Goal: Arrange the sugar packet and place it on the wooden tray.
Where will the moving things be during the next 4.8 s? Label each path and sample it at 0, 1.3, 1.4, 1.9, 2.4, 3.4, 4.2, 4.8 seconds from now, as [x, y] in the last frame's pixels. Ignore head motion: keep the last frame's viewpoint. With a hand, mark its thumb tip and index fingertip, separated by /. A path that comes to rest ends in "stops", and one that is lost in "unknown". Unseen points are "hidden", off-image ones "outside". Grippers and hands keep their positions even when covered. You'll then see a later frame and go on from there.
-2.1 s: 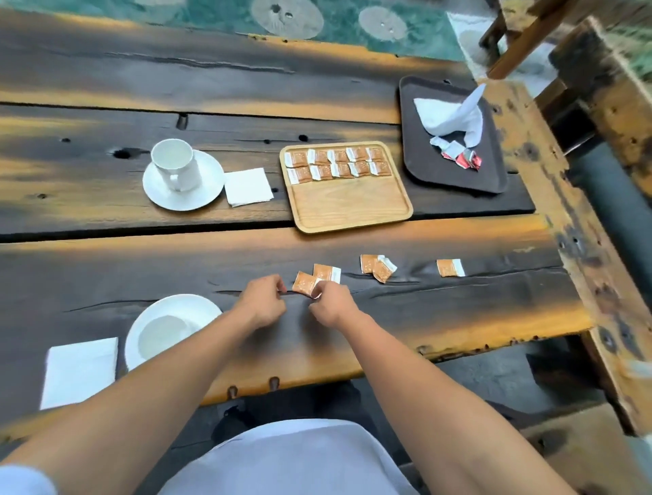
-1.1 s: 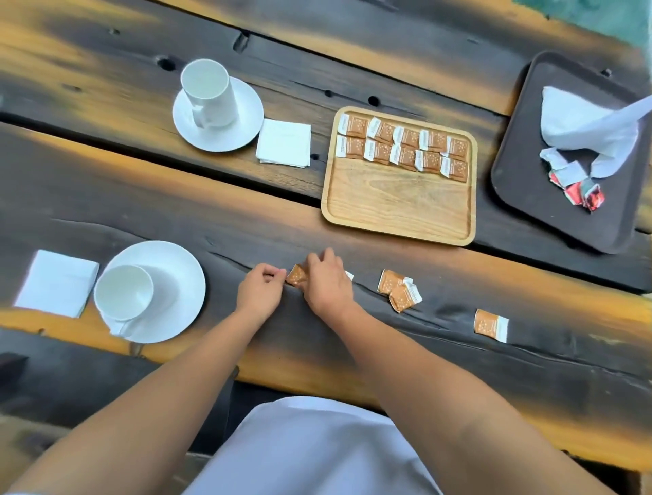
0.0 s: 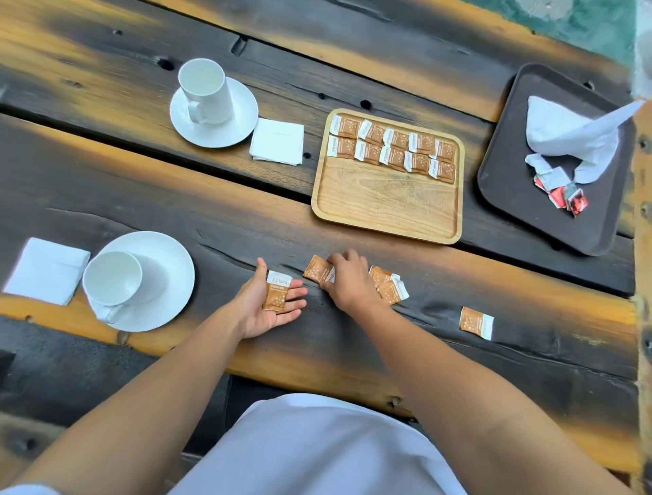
brown and white sugar packet: [320, 270] [311, 286] [312, 286] [319, 291] [319, 297] hidden hidden hidden
brown and white sugar packet: [393, 290] hidden hidden [388, 291] [386, 293] [338, 317] [349, 318] [345, 299]
left hand: [262, 259]/[303, 288] [316, 247]/[343, 283] [318, 245]/[345, 283] [331, 248]/[348, 289] [335, 257]/[350, 296] [350, 266]/[372, 307] [383, 325]/[375, 324] [356, 276]/[369, 299]
right hand: [323, 282]/[330, 261] [320, 289]/[319, 264] [317, 289]/[318, 260] [395, 289]/[406, 282] [387, 294]/[399, 286] [343, 304]/[350, 325] [348, 303]/[370, 307] [383, 282]/[390, 261]

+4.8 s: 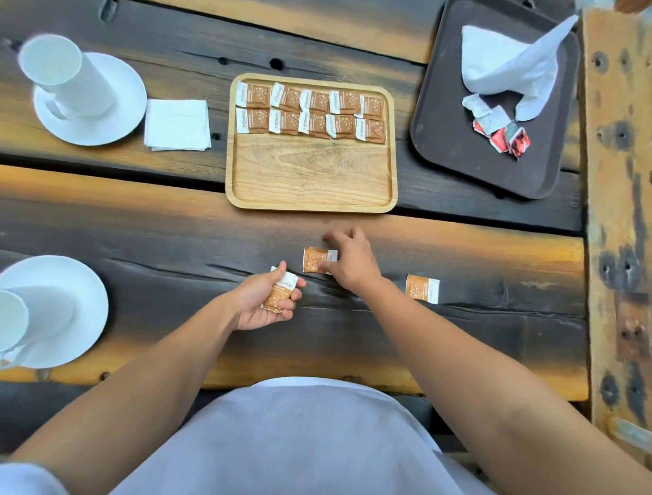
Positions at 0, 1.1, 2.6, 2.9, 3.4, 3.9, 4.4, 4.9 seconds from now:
brown and white sugar packet: [319, 260] [306, 290] [301, 295] [326, 293] [330, 293] [319, 291] hidden hidden
brown and white sugar packet: [422, 289] [422, 289] [422, 289] [419, 286] [409, 287] [373, 290] [310, 305] [302, 306]
left hand: [287, 264]/[303, 286] [273, 261]/[295, 287] [313, 262]/[329, 293] [338, 261]/[354, 293] [341, 260]/[358, 292] [327, 256]/[347, 290] [310, 263]/[332, 295] [317, 273]/[333, 309]
right hand: [319, 265]/[325, 240] [314, 277]/[312, 273] [379, 270]/[378, 273] [428, 295]/[442, 289] [411, 290]/[426, 287] [386, 287]/[387, 286] [323, 301]/[323, 298] [309, 290]/[318, 281]

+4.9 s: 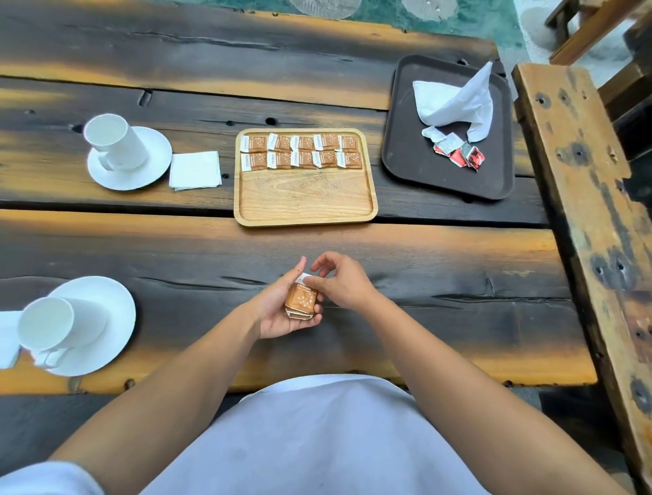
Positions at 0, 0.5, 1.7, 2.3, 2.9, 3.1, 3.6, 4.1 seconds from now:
brown and white sugar packet: hidden hidden [251, 189] [260, 184] [262, 189] [263, 189] [266, 190] hidden
brown and white sugar packet: hidden hidden [274, 205] [280, 199] [282, 199] stops
brown and white sugar packet: hidden hidden [294, 199] [302, 199] [313, 200] stops
brown and white sugar packet: [302, 295] [302, 278] [306, 182] [312, 183] [323, 185] [322, 184] [336, 180] [336, 179]
left hand: [311, 260]/[328, 291] [308, 294]/[322, 285] [273, 200]/[263, 205] [271, 191]/[261, 202] [264, 205]/[257, 188] [264, 206]/[261, 184] [265, 206]/[269, 184] [288, 202]/[281, 188]
right hand: [306, 277]/[313, 270] [302, 276]/[302, 271] [309, 196]/[313, 194] [319, 195]/[318, 198] [332, 193]/[332, 200] [332, 192]/[331, 201] [347, 191]/[350, 194] [354, 193]/[359, 195]

